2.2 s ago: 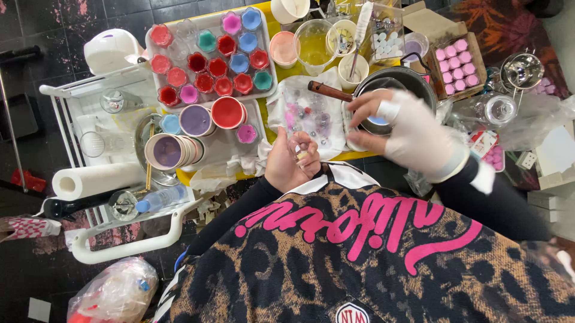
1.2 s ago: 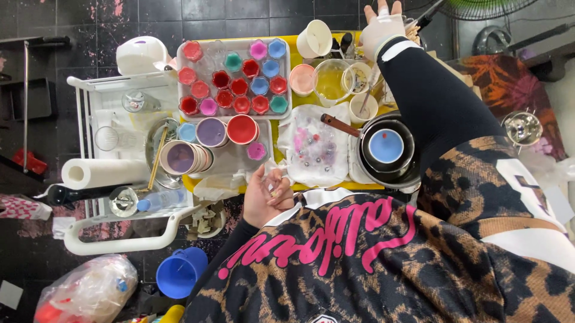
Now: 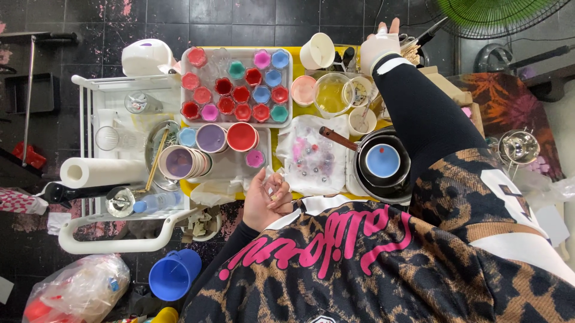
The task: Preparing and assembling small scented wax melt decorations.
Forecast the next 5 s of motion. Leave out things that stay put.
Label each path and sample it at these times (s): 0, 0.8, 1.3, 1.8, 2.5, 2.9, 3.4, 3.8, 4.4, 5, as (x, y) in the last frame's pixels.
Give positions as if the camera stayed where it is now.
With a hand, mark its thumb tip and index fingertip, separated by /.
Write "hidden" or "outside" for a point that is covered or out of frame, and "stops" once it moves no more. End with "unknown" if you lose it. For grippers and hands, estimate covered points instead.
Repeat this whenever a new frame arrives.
small clear plastic candle cup: (272, 187) (291, 186) (298, 189) (293, 192) (290, 192) (291, 194) (292, 193) (292, 182) (289, 192) (288, 189)
small metal wick tab: hidden hidden hidden hidden (293, 176) (293, 177) (295, 176) (296, 173) (285, 188) (285, 187)
left hand: (264, 169)/(275, 183) (291, 164)/(296, 179) (307, 169)/(311, 181) (301, 176)/(304, 191) (289, 168)/(299, 181) (287, 170)/(297, 184) (287, 169)/(300, 182) (273, 154)/(300, 173) (288, 162)/(299, 177) (291, 163)/(298, 177)
right hand: (366, 71)/(368, 49) (359, 100)/(364, 92) (312, 194)/(320, 185) (310, 198)/(317, 186) (298, 194)/(303, 180) (301, 191)/(301, 184) (302, 189)/(302, 179) (304, 188)/(310, 183) (293, 198)/(288, 191) (293, 196)/(290, 188)

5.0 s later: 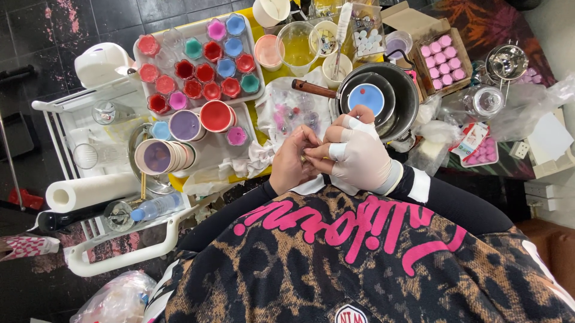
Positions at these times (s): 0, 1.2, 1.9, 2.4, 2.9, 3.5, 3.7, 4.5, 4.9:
small clear plastic candle cup: (305, 158) (301, 150) (299, 148) (297, 146) (296, 148) (298, 152) (299, 153) hidden hidden
small metal wick tab: (303, 155) (299, 149) (296, 147) (293, 146) (293, 146) hidden hidden hidden hidden
left hand: (301, 131)/(312, 143) (285, 129)/(301, 134) (283, 130)/(297, 131) (280, 131)/(293, 134) (283, 126)/(293, 128) (285, 126)/(302, 127) (288, 128)/(303, 129) (288, 126)/(290, 143) (282, 127)/(278, 151)
right hand: (315, 162)/(310, 153) (309, 160)/(315, 149) (304, 153)/(306, 147) (300, 156)/(300, 151) (302, 162)/(305, 140) (302, 165)/(295, 148) (303, 164)/(300, 154) (347, 147)/(364, 121) (336, 133)/(336, 108)

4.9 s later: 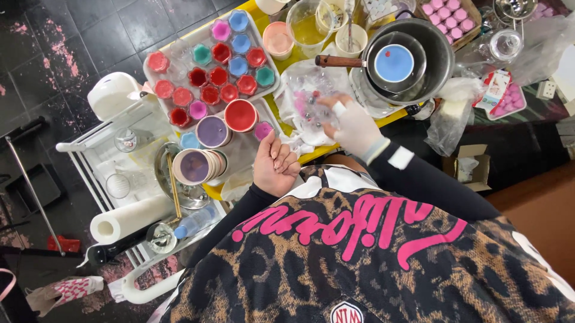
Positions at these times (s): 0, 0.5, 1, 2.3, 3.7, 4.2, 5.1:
small clear plastic candle cup: hidden hidden hidden hidden hidden (296, 152) (280, 165)
left hand: (271, 132)/(271, 157) (266, 138)/(269, 161) (273, 136)/(276, 159) (273, 135)/(276, 157) (288, 134)/(300, 127) (278, 133)/(300, 138) (270, 155)/(288, 168)
right hand: (325, 126)/(320, 101) (319, 106)/(314, 83) (330, 105)/(322, 80) (336, 88)/(338, 87) (301, 132)/(307, 134) (303, 146)/(293, 134) (322, 18)/(316, 12)

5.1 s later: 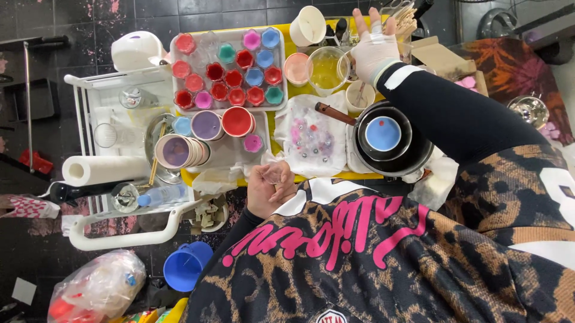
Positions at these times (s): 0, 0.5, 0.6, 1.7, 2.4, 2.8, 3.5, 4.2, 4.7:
small clear plastic candle cup: (273, 175) (278, 175) (277, 175) (279, 175) (287, 166) (297, 168) (303, 174) (305, 171) (303, 168)
left hand: (268, 163)/(279, 180) (272, 163)/(284, 179) (272, 163)/(285, 180) (272, 160)/(286, 178) (282, 153)/(300, 152) (299, 146)/(303, 162) (304, 153)/(315, 160) (303, 153)/(307, 152) (299, 148)/(305, 149)
right hand: (359, 65)/(356, 58) (360, 64)/(353, 55) (362, 63)/(357, 56) (358, 75)/(357, 67) (346, 70)/(353, 64) (319, 157)/(323, 154) (307, 168)/(316, 155) (306, 168)/(315, 157) (314, 166)/(325, 160)

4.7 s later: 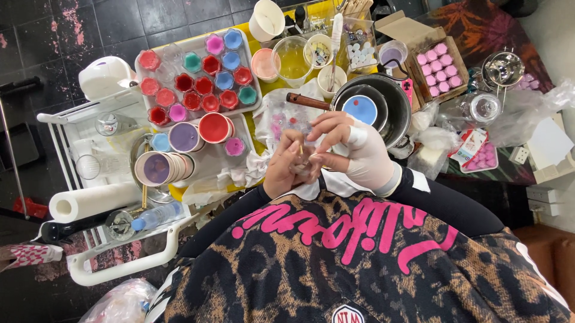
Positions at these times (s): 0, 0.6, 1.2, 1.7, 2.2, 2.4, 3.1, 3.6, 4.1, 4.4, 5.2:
small clear plastic candle cup: (302, 164) (305, 167) (300, 138) (302, 139) (304, 164) (306, 170) stops
left hand: (295, 145)/(300, 145) (302, 138)/(319, 158) (289, 120)/(304, 129) (289, 122)/(308, 129) (307, 134)/(316, 152) (313, 140)/(323, 153) (314, 145)/(322, 169) (315, 145)/(330, 161) (314, 144)/(325, 159) (316, 145)/(336, 150) (315, 147)/(324, 157)
right hand: (314, 161)/(324, 153) (314, 159)/(314, 152) (315, 165)/(302, 157) (314, 162)/(304, 162) (321, 161)/(324, 150) (317, 165)/(317, 158) (308, 176)/(310, 155) (305, 178)/(312, 157) (312, 178)/(305, 159) (307, 179)/(311, 159) (304, 171)/(300, 157)

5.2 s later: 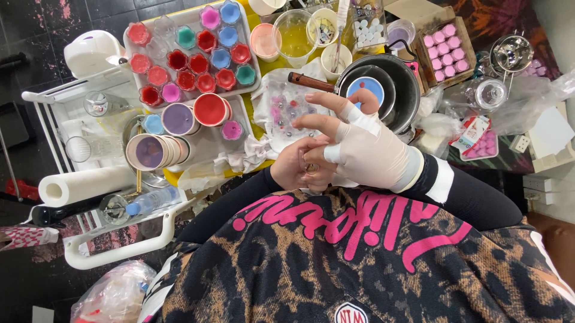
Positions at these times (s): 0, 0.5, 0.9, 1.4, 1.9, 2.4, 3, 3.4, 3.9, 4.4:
small clear plastic candle cup: (310, 165) (310, 165) (310, 164) (312, 164) (310, 163) (310, 160) (307, 133) (302, 135) (286, 150) (279, 156)
left hand: (321, 140)/(331, 150) (321, 143)/(335, 148) (322, 139)/(329, 151) (323, 138)/(333, 147) (322, 141)/(339, 145) (321, 138)/(331, 160) (302, 113)/(321, 111) (300, 116)/(316, 114) (282, 129)/(304, 128) (272, 139)/(293, 131)
right hand: (312, 167)/(307, 151) (311, 175)/(306, 155) (312, 176)/(309, 154) (314, 171)/(310, 153) (315, 174)/(310, 156) (316, 166)/(313, 154) (317, 150)/(316, 144) (328, 146)/(332, 138) outside outside

